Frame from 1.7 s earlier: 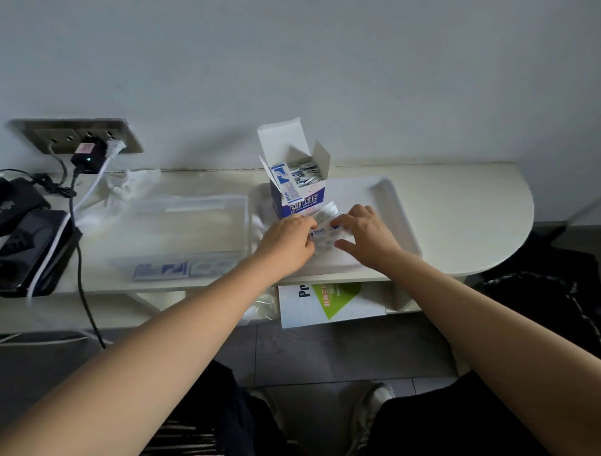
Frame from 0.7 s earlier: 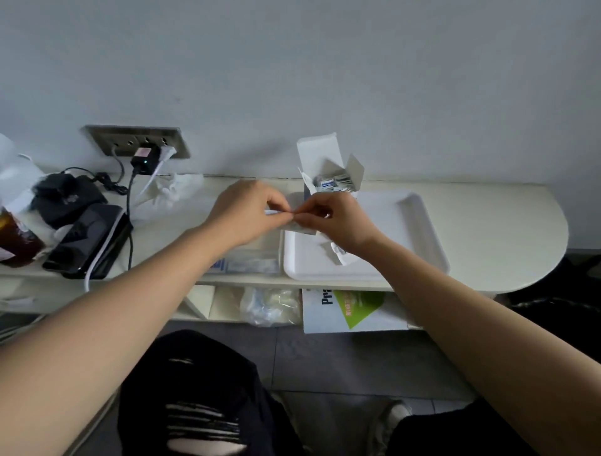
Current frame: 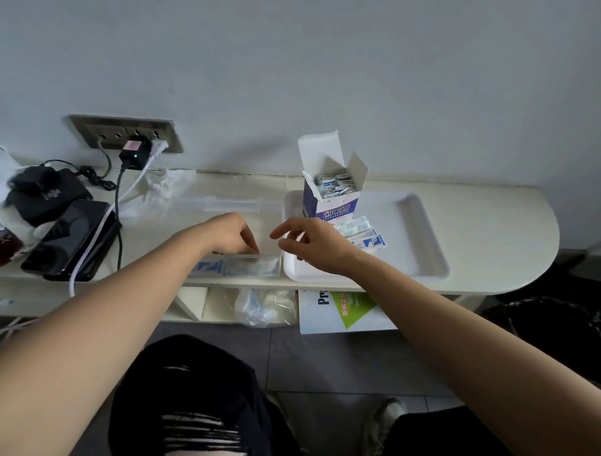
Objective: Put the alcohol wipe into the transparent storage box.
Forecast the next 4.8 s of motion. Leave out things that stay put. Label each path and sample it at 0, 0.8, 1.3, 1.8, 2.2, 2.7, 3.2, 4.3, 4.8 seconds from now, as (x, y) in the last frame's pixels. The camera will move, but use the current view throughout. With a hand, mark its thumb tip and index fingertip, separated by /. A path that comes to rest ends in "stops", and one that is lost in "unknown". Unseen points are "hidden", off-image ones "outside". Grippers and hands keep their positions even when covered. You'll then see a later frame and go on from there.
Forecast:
blue and white wipe packets: (366, 242) (366, 242) (384, 242) (382, 241) (386, 239) (385, 237) (384, 247) (374, 252) (276, 214)
left hand: (257, 255)/(262, 254) (259, 230)/(271, 233) (344, 235)/(353, 233) (346, 259)/(343, 237) (344, 252)/(346, 235) (349, 246)/(353, 234) (350, 251)/(351, 243) (352, 251)/(359, 249) (262, 214)/(270, 207)
right hand: (279, 239)/(272, 235) (289, 239)/(279, 230) (372, 247)/(361, 232) (368, 249)/(370, 239) (369, 248)/(371, 242) (381, 242)/(380, 236) (376, 256)/(374, 248) (381, 259)/(380, 257) (289, 203)/(279, 196)

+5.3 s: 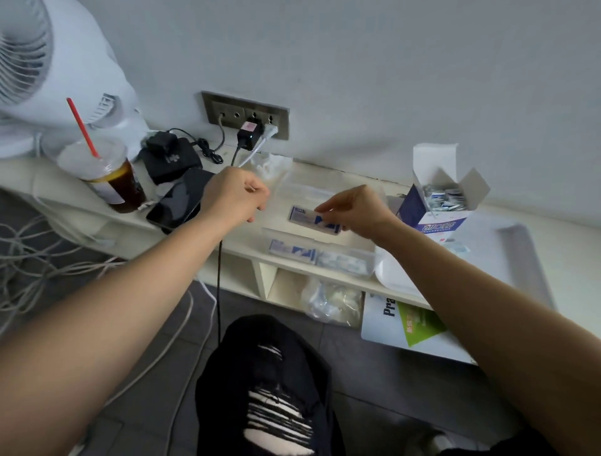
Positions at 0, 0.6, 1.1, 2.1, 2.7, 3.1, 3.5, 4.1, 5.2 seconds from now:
blue and white wipe packets: (315, 220) (293, 249) stops
stack of pale patterned wipe packets: (455, 247) (455, 247) (455, 247) (455, 247) (449, 264) (450, 267) (449, 274) (440, 252) (444, 260)
left hand: (268, 190)/(268, 196) (271, 208)/(271, 206) (296, 189)/(288, 171) (430, 269)/(438, 246) (459, 278)/(450, 273) (441, 279)/(440, 268) (446, 279)/(447, 267) (437, 258)/(433, 247) (433, 255)/(439, 260)
right hand: (323, 217)/(318, 213) (290, 244)/(293, 242) (336, 216)/(326, 211) (466, 284)/(468, 276) (493, 263)/(484, 243) (475, 277)/(471, 272) (470, 282)/(467, 275) (463, 255)/(460, 252) (461, 257)/(457, 250)

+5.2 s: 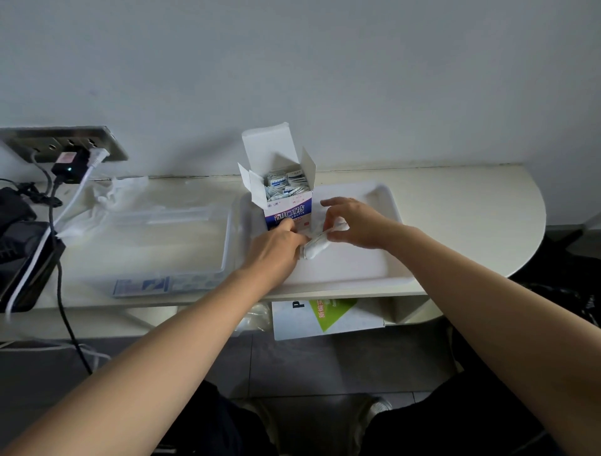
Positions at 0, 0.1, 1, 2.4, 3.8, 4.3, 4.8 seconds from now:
stack of pale patterned wipe packets: (319, 242) (317, 243) (324, 242) (326, 247) (252, 234) (178, 249) (200, 280)
left hand: (299, 243)/(310, 244) (299, 245)/(311, 246) (318, 252)/(311, 248) (313, 252)/(312, 241) (229, 230)/(232, 242) (181, 243)/(185, 244) (199, 268)/(203, 269)
right hand: (328, 235)/(325, 229) (327, 239)/(323, 228) (331, 250)/(326, 239) (345, 254)/(341, 245) (277, 224)/(275, 236) (215, 226)/(210, 223) (215, 242)/(208, 237)

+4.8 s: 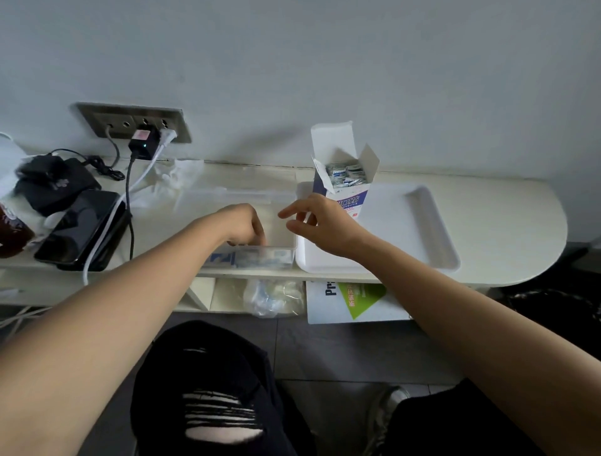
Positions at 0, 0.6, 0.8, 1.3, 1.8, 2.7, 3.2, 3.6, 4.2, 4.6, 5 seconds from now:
open blue and white wipe carton: (341, 186) (341, 186) (341, 186) (359, 198) (364, 200) (370, 201) (356, 189) (346, 189) stops
bunch of white wipe packets with blue print: hidden hidden hidden (385, 193) (401, 175) (401, 178) (434, 157) (431, 192) (430, 210) (424, 211) (424, 211)
stack of blue and white wipe packets: hidden hidden hidden hidden hidden hidden (452, 132) (459, 218) (459, 218) (442, 230) (435, 220)
left hand: (262, 245)/(264, 246) (281, 215)/(277, 238) (278, 182)/(278, 193) (358, 224)/(339, 190) (360, 219)/(344, 192) (366, 213)/(359, 181) (356, 199)/(334, 174) (349, 207)/(322, 185) (360, 242)/(359, 232) (354, 249)/(350, 231) (343, 245)/(344, 239)
right hand: (289, 219)/(280, 215) (299, 220)/(290, 212) (348, 184)/(340, 177) (379, 210)/(378, 199) (375, 197)/(382, 197) (377, 182)/(388, 185) (429, 155)/(435, 167) (428, 199)/(429, 206) (427, 209)/(427, 217) (406, 204)/(413, 185) (377, 234)/(379, 233)

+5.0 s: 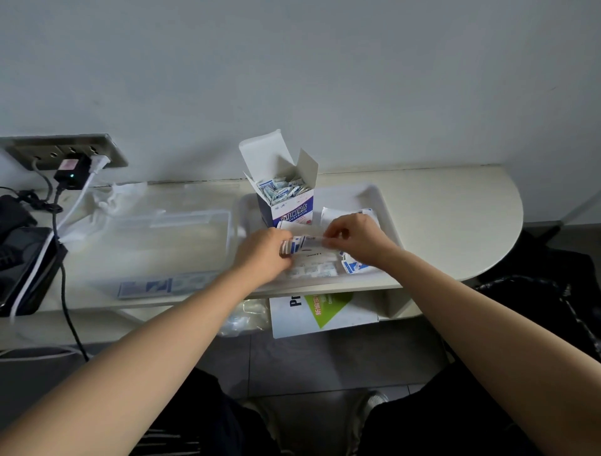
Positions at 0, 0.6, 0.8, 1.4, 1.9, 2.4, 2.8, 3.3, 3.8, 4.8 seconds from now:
stack of blue and white wipe packets: (305, 244) (293, 239) (278, 242) (282, 240) (291, 239) (296, 238) (293, 249) (296, 256) (296, 251) (139, 252)
left hand: (289, 258)/(289, 251) (302, 245)/(300, 240) (294, 246)/(290, 244) (288, 256)/(296, 246) (292, 249)/(294, 242) (292, 251)/(292, 238) (300, 258)/(288, 244) (285, 263)/(286, 251) (287, 253)/(289, 252) (86, 232)/(94, 224)
right hand: (323, 242)/(326, 240) (316, 244)/(323, 250) (307, 243)/(304, 244) (316, 233)/(311, 239) (317, 239)/(315, 240) (315, 243)/(317, 246) (307, 249)/(311, 248) (314, 258)/(309, 252) (313, 251)/(310, 247) (163, 244)/(154, 240)

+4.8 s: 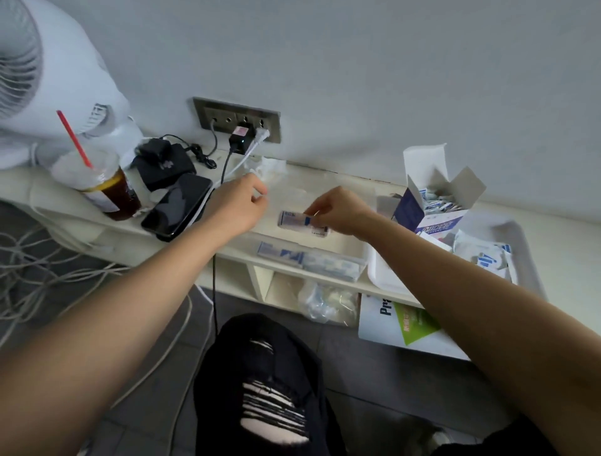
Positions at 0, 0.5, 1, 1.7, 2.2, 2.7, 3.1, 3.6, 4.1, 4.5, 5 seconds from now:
stack of blue and white wipe packets: (302, 223) (284, 239) stops
pale patterned wipe packet: (439, 288) (439, 288) (439, 288) (439, 288) (464, 287) (481, 290) (482, 290) (482, 277) (476, 265) (453, 256) (434, 261)
left hand: (265, 194)/(267, 188) (258, 205)/(258, 198) (258, 207)/(258, 199) (435, 247)/(441, 247) (470, 296)/(466, 279) (477, 281)/(473, 280) (472, 291)/(469, 279) (466, 268)/(470, 254) (466, 258)/(468, 255) (423, 289)/(425, 277) (408, 265)/(416, 256)
right hand: (315, 221)/(305, 216) (294, 237)/(289, 233) (290, 235)/(283, 227) (493, 282)/(478, 274) (487, 291)/(487, 279) (499, 300)/(495, 288) (495, 296)/(492, 283) (505, 293)/(506, 286) (489, 267)/(493, 264) (478, 270)/(479, 267) (456, 276)/(449, 262)

